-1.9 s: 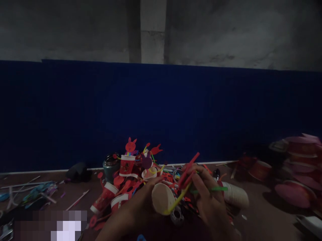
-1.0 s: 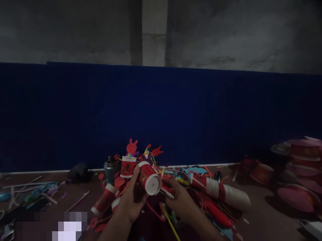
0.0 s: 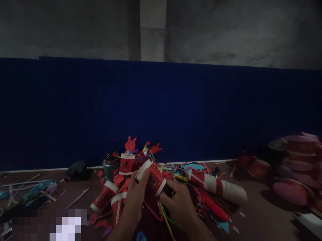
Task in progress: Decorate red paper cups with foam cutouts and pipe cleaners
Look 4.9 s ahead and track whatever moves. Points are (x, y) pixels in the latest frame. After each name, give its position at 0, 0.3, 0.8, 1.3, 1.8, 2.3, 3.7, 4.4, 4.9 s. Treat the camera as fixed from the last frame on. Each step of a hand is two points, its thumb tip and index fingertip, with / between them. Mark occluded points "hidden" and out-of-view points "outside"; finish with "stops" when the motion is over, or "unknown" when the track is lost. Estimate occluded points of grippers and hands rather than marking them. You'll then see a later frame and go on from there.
red paper cup: (152, 179) (152, 177) (153, 178) (152, 178) (150, 175) hidden (153, 176) (166, 189) (166, 189)
bunch of red, yellow and green pipe cleaners: (166, 220) (166, 218) (166, 218) (166, 218) (167, 218) (167, 217) (186, 171) (176, 182) (174, 183)
left hand: (148, 168)/(145, 167) (148, 167)/(148, 167) (153, 170)/(148, 167) (151, 171)/(138, 164) (157, 175)/(152, 170) unknown
right hand: (161, 191)/(160, 195) (163, 191)/(160, 194) (165, 192)/(161, 193) (157, 187)/(157, 191) (159, 191)/(156, 190) (160, 196)/(159, 198) (185, 165)/(187, 162) (173, 185)/(172, 181) (172, 189)/(169, 182)

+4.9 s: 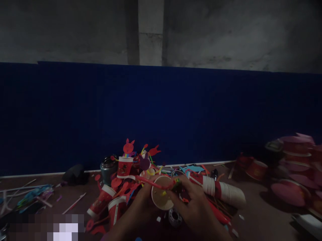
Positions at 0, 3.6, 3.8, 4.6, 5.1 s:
red paper cup: (164, 192) hidden hidden (174, 217) (167, 205)
bunch of red, yellow and green pipe cleaners: (172, 186) hidden hidden (190, 204) (184, 183)
left hand: (175, 205)/(173, 180) (152, 177)/(153, 173) (153, 177)/(151, 186) unknown

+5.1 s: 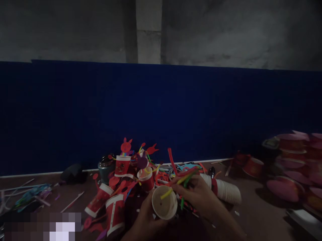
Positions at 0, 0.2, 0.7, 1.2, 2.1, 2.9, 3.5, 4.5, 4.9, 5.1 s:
red paper cup: (164, 202) (161, 202) (161, 203) (159, 203) (159, 203) (159, 204) (159, 204) (157, 203) (156, 203) (159, 200)
bunch of red, yellow and green pipe cleaners: (180, 181) (175, 193) (167, 196) (165, 197) (165, 193) (166, 194) (165, 196) (162, 192) (159, 192) (164, 190)
right hand: (172, 185)/(169, 186) (170, 196)/(165, 197) (167, 199)/(165, 205) (165, 200)/(161, 204) (165, 195)/(162, 199) (165, 198)/(162, 200) (166, 198)/(162, 203) (164, 196)/(159, 200) (160, 197)/(158, 201) (160, 195)/(163, 198)

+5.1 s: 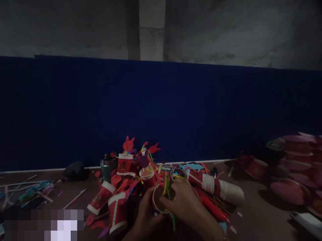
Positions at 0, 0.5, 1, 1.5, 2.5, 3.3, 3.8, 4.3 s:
red paper cup: (161, 199) (162, 200) (159, 208) (163, 204) (165, 211) (166, 218) (165, 218) (167, 212)
bunch of red, yellow and green pipe cleaners: (167, 189) (167, 196) (161, 201) (172, 207) (168, 216) (166, 215) (165, 216) (167, 216)
left hand: (167, 209)/(161, 188) (166, 214)/(160, 192) (170, 219)/(167, 202) (167, 218)/(159, 192) (171, 227)/(167, 194) (173, 238)/(171, 200) (173, 236)/(169, 199) (175, 232)/(170, 198)
right hand: (163, 194)/(166, 197) (166, 200)/(163, 202) (159, 205)/(148, 198) (172, 201)/(164, 204) (174, 204)/(169, 216) (170, 214)/(174, 230) (168, 214)/(168, 228) (172, 211)/(168, 220)

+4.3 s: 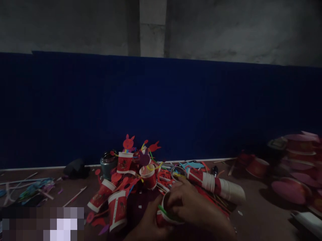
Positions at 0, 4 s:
bunch of red, yellow and green pipe cleaners: (168, 214) (166, 198)
right hand: (173, 210)/(168, 218) (170, 202)/(170, 211)

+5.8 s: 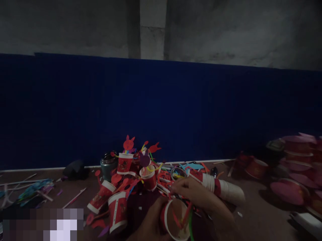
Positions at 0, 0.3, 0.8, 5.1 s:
red paper cup: (176, 218) (178, 223) (169, 203) (159, 193)
bunch of red, yellow and green pipe cleaners: (186, 218) (189, 216) (170, 199) (165, 181)
left hand: (180, 240)/(172, 200) outside/(178, 206) (174, 220)/(165, 190) (165, 200)/(155, 186)
right hand: (171, 185)/(172, 197) (171, 182)/(174, 187) (182, 165)/(181, 169) (167, 191)/(166, 196)

